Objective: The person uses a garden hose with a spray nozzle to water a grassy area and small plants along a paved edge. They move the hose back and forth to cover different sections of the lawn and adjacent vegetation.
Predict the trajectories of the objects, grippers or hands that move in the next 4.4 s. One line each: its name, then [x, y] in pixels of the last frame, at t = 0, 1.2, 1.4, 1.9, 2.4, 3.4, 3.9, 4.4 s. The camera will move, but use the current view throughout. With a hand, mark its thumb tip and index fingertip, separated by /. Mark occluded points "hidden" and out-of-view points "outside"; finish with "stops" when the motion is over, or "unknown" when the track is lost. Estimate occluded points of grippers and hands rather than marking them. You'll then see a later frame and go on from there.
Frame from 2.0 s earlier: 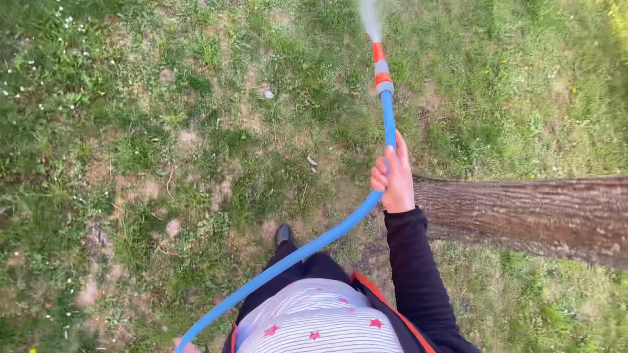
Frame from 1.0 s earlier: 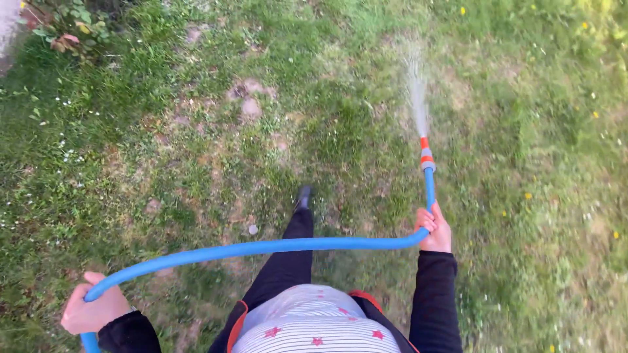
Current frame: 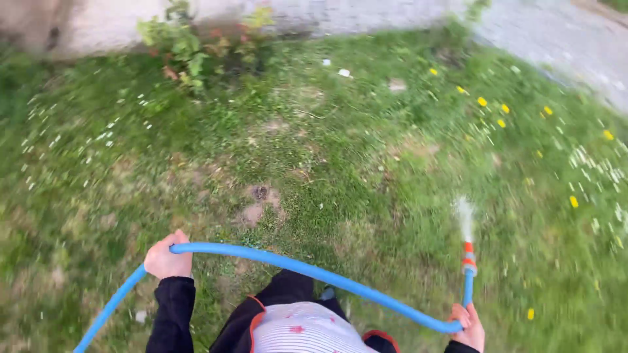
blue garden hose with orange and grey spray nozzle: [468, 285] [420, 184] [370, 150] [345, 177] [365, 183] [352, 192] [347, 194] [347, 193]
left hand: [176, 232]/[180, 252] [292, 295]/[295, 300] [335, 297]/[330, 297] [386, 238]/[376, 239] [397, 245]/[384, 246] [392, 252]/[379, 253] [391, 253]/[379, 259] [391, 253]/[381, 259]
right hand: [469, 302]/[469, 314] [419, 186]/[426, 193] [373, 161]/[371, 150] [355, 190]/[351, 176] [371, 196]/[369, 182] [361, 206]/[355, 190] stops

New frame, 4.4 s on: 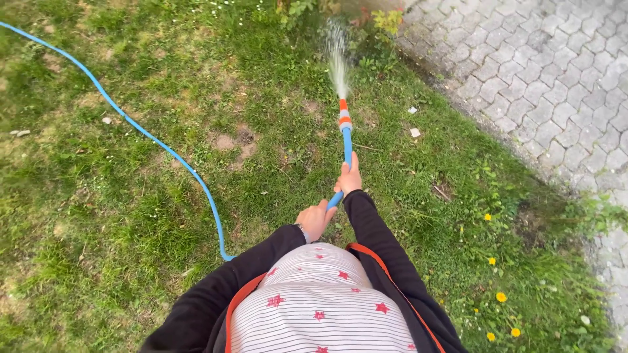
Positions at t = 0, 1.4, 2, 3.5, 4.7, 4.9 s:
blue garden hose with orange and grey spray nozzle: [347, 140] [344, 142] [345, 142] [335, 138] [331, 132] [330, 137]
right hand: [347, 164]/[354, 154] [345, 162]/[351, 152] [344, 163]/[351, 153] [336, 162]/[341, 151] stops

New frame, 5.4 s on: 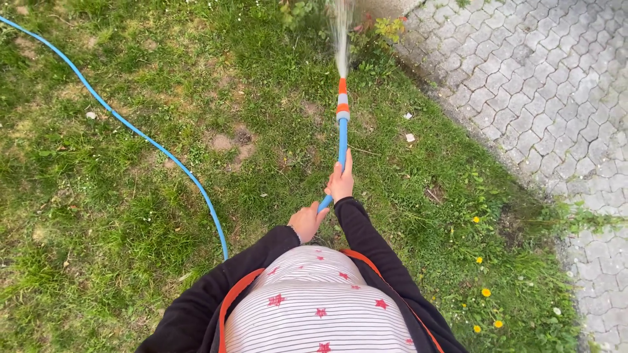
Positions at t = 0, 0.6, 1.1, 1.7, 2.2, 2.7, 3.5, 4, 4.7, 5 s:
blue garden hose with orange and grey spray nozzle: [342, 133] [347, 137] [339, 141] [333, 147] [328, 148] [331, 149] [331, 139] [335, 141] [332, 143] [330, 146]
left hand: [328, 209]/[318, 211] [327, 213]/[319, 214] [326, 213]/[317, 217] [325, 214]/[315, 220] [325, 214]/[315, 220] [326, 214]/[315, 221] [323, 211]/[321, 198] [324, 211]/[320, 204] [321, 200]/[318, 203] [319, 203]/[316, 208]
right hand: [340, 163]/[348, 150] [342, 168]/[350, 154] [336, 170]/[342, 156] [332, 171]/[337, 158] [330, 172]/[334, 160] [332, 172]/[336, 160] [330, 166]/[337, 152] [332, 167]/[340, 153] [329, 169]/[337, 155] [326, 172]/[336, 158]

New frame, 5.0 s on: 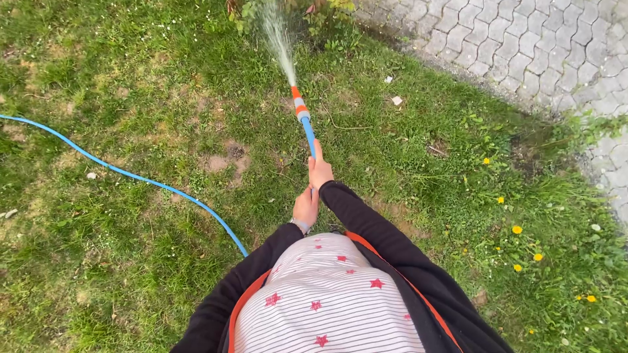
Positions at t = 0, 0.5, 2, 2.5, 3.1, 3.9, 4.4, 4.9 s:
blue garden hose with orange and grey spray nozzle: [308, 130] [305, 124] [298, 147] [297, 148] [299, 148] [297, 141] stops
left hand: [316, 188]/[316, 194] [317, 187]/[316, 192] [314, 192]/[316, 209] stops
right hand: [313, 157]/[318, 139] [309, 156]/[312, 161] [302, 166]/[305, 174] [301, 165]/[304, 173] [303, 167]/[306, 175] [301, 164]/[303, 172] stops

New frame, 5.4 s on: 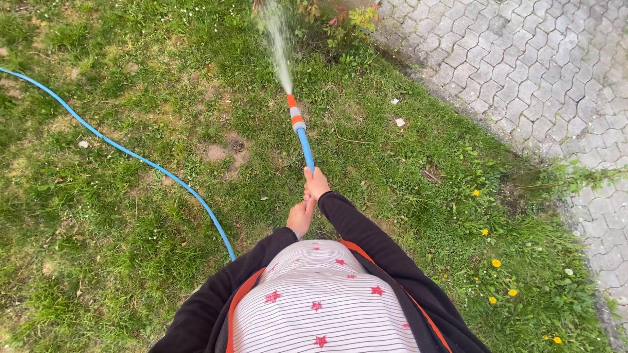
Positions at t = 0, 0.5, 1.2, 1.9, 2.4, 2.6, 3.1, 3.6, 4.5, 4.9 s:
blue garden hose with orange and grey spray nozzle: [304, 142] [298, 144] [289, 145] [299, 144] [306, 145] [310, 147] [320, 149] [329, 154] [355, 178] [359, 176]
left hand: [313, 199]/[313, 215] [311, 200]/[312, 216] [305, 200]/[307, 215] [308, 196]/[308, 212] [309, 195]/[309, 211] [310, 195]/[308, 212] [315, 198]/[312, 213] [321, 203]/[317, 218] [339, 219]/[332, 232] [341, 219]/[332, 232]
right hand: [305, 168]/[306, 176] [301, 170]/[301, 177] [294, 171]/[295, 178] [300, 168]/[303, 175] [306, 167]/[307, 175] [309, 168]/[310, 177] [317, 170]/[317, 179] [323, 176]/[322, 185] [347, 196]/[346, 203] [348, 194]/[346, 202]

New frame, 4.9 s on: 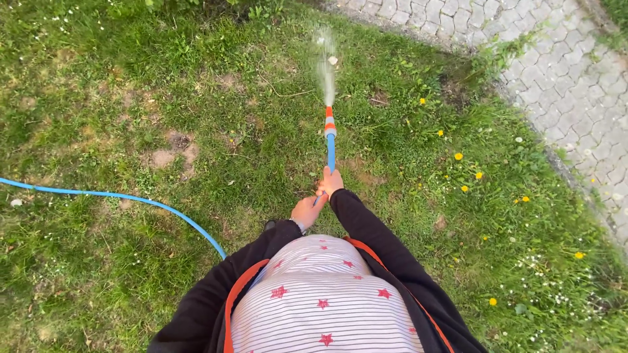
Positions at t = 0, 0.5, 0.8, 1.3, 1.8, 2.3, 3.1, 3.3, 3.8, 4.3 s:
blue garden hose with orange and grey spray nozzle: [332, 147] [333, 149] [333, 150] [341, 153] [346, 151] [348, 147] [361, 148] [365, 149] [362, 147] [358, 145]
left hand: [327, 196]/[321, 210] [328, 199]/[320, 212] [327, 201]/[320, 213] [330, 200]/[321, 211] [327, 193]/[316, 205] [321, 184]/[310, 197] [325, 180]/[314, 191] [328, 178]/[317, 189] stops
right hand: [325, 167]/[324, 174] [327, 169]/[326, 175] [327, 170]/[326, 177] [333, 170]/[330, 176] [335, 168]/[332, 175] [337, 165]/[330, 172] [348, 164]/[341, 170] [350, 165]/[344, 170] [348, 164]/[344, 172] [345, 161]/[340, 169]

